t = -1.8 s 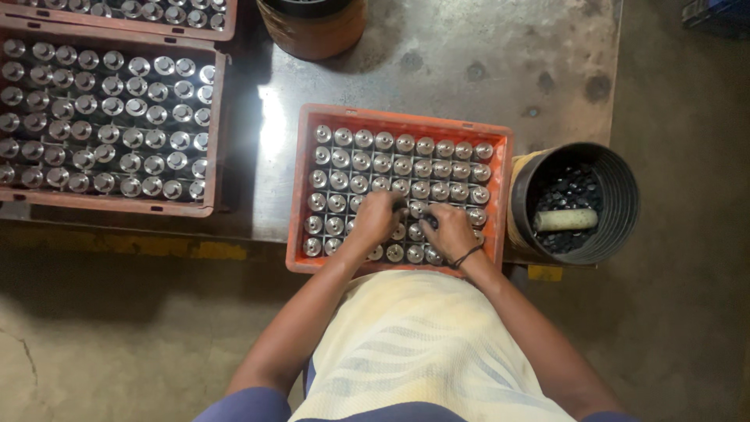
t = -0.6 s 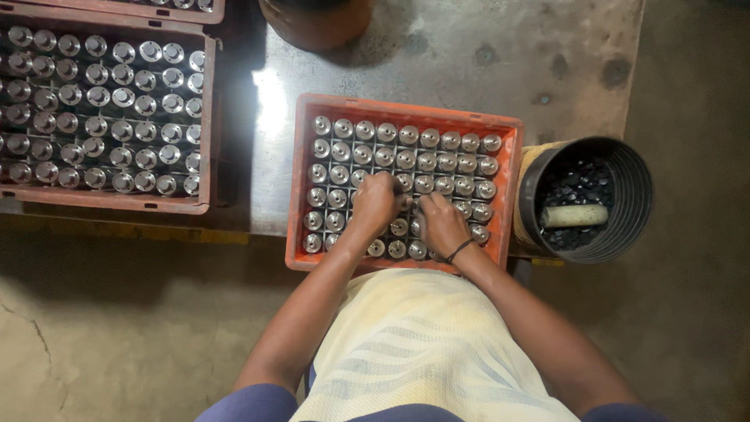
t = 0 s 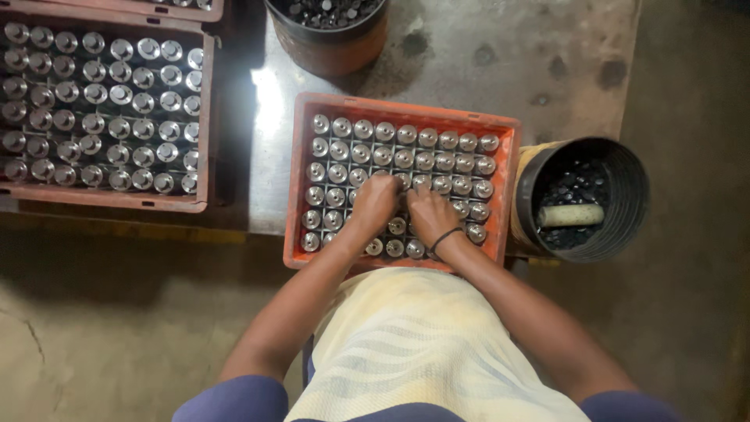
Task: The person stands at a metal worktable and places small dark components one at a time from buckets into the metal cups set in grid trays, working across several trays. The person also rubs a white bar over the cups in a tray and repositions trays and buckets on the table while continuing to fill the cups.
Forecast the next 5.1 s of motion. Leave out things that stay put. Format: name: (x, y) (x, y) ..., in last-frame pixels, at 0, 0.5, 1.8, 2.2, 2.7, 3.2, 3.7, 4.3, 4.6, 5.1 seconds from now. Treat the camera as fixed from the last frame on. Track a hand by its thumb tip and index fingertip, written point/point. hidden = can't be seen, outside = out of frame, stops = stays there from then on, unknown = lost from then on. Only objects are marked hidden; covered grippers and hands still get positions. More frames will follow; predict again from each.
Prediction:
handful of small dark components: hidden (439, 213) (439, 212) (442, 189) (439, 164) (448, 175) (468, 213) (564, 206) hidden hidden
left hand: (397, 192)/(397, 193) (397, 210)/(395, 203) (405, 216)/(403, 202) (398, 175)/(395, 173) (404, 169)/(394, 169) (369, 122)/(357, 113) (305, 107)/(307, 87) (412, 150)/(403, 149) (410, 155)/(396, 145) (408, 158)/(393, 140)
right hand: (421, 207)/(416, 201) (423, 219)/(433, 214) (420, 223)/(422, 214) (429, 195)/(431, 185) (420, 173)/(435, 172) (430, 181)/(437, 173) (455, 207)/(458, 200) (543, 195)/(549, 189) (526, 198)/(537, 179) (520, 202)/(528, 185)

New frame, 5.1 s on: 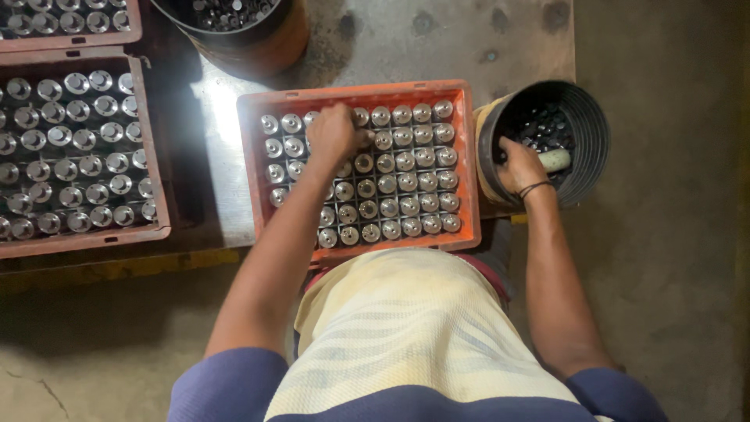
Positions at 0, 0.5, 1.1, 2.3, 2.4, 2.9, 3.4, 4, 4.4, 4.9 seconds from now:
handful of small dark components: hidden (521, 151) (413, 183) (385, 130) (384, 128) (423, 148) (470, 170) (503, 166) stops
left hand: (369, 139)/(350, 124) (377, 146)/(365, 139) (402, 172)/(415, 180) (364, 108)/(357, 104) (365, 107)/(357, 103) (362, 101)/(350, 105) (380, 119)/(373, 107) (381, 106)/(373, 99) (368, 116)/(374, 112) (356, 120)/(363, 106)
right hand: (489, 160)/(495, 142) (504, 154)/(512, 143) (406, 189)/(405, 176) (382, 134)/(389, 127) (380, 134)/(388, 127) (382, 133)/(385, 123) (452, 166)/(453, 156) (491, 155)/(492, 149) stops

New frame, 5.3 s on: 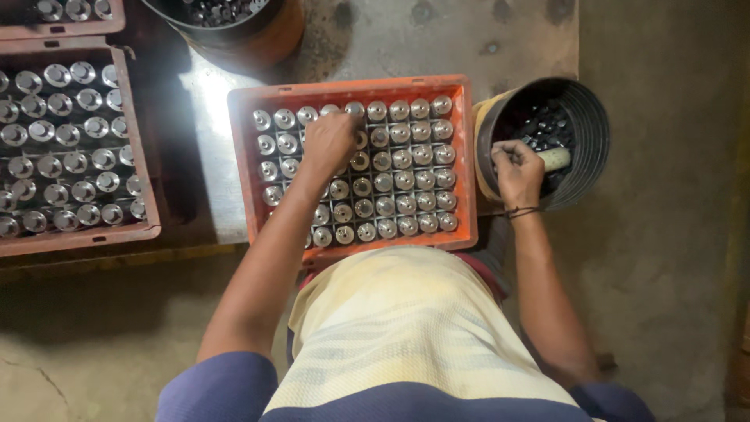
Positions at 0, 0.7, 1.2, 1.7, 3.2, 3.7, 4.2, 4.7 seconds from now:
handful of small dark components: hidden hidden hidden (518, 152) (382, 220) (406, 227) (409, 215) (389, 226)
left hand: (347, 130)/(348, 130) (344, 130)/(346, 124) (340, 188)/(337, 185) (338, 186)/(332, 181) (370, 216)/(368, 214) (350, 217)/(345, 217) (354, 229)/(339, 229) (351, 224)/(335, 218)
right hand: (496, 150)/(494, 148) (496, 152)/(493, 152) (500, 158)/(508, 131) (508, 153)/(509, 142) (385, 231)/(375, 220) (397, 232)/(398, 221) (395, 227)/(398, 217) (384, 234)/(376, 223)

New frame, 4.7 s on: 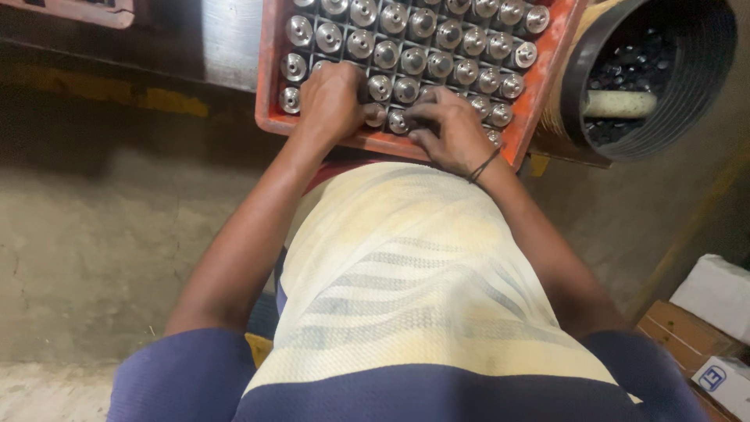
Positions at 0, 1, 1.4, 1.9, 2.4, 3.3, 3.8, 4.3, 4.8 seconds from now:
handful of small dark components: (423, 124) (411, 108) hidden hidden hidden hidden hidden hidden hidden
handful of small dark components: hidden hidden hidden hidden hidden (605, 80) (454, 95) (398, 52) hidden
left hand: (376, 109)/(359, 94) (379, 102)/(365, 102) (325, 80)/(314, 71) (351, 70)/(332, 74) (359, 73)/(330, 68) (357, 76)/(344, 65) (430, 70)/(451, 96) (355, 65)/(347, 69) (342, 31)/(327, 21)
right hand: (414, 133)/(409, 115) (395, 111)/(390, 97) (383, 93)/(385, 80) (379, 76)/(381, 70) (584, 49)/(585, 42) (590, 79)/(597, 66) (460, 98)/(459, 84) (383, 62)/(384, 49) (370, 32)/(381, 15)

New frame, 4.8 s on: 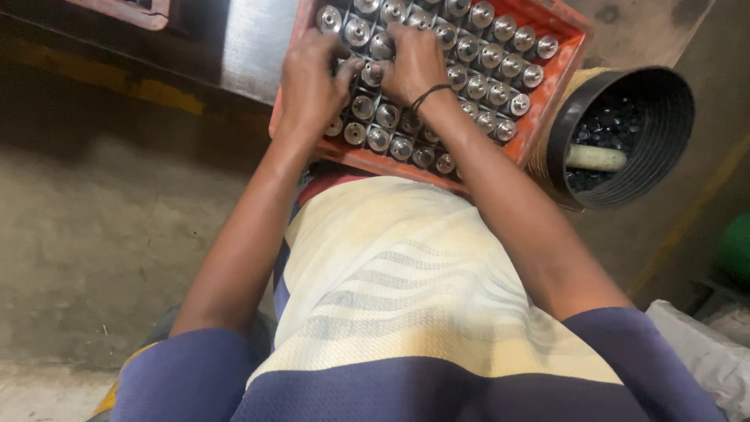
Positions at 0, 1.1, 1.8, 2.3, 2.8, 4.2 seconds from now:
left hand: (355, 60)/(342, 51) (360, 55)/(357, 48) (357, 55)/(353, 49) (342, 86)/(355, 57) (308, 96)/(315, 85) (328, 97)/(325, 95)
right hand: (378, 63)/(389, 50) (393, 106)/(387, 86) (398, 102)/(395, 82) (391, 101)/(386, 84) (347, 88)/(354, 82) (354, 123)/(359, 120)

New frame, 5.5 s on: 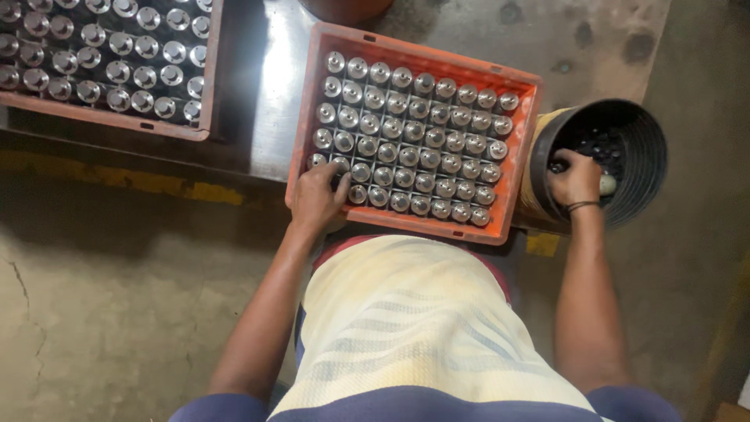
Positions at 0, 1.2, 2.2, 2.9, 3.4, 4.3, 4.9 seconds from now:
handful of small dark components: (559, 165) (442, 165) (410, 143) (409, 96) (405, 89) hidden hidden
left hand: (348, 175)/(343, 168) (427, 141)/(448, 164) (371, 137)/(373, 129) (372, 82)/(370, 81) (392, 84)/(395, 77) (386, 130)/(385, 113) (407, 138)/(403, 124)
right hand: (542, 164)/(551, 151) (435, 171)/(431, 160) (402, 145)/(405, 132) (393, 107)/(404, 95) (404, 91)/(402, 82) (557, 91)/(566, 90) (560, 133)/(573, 127)

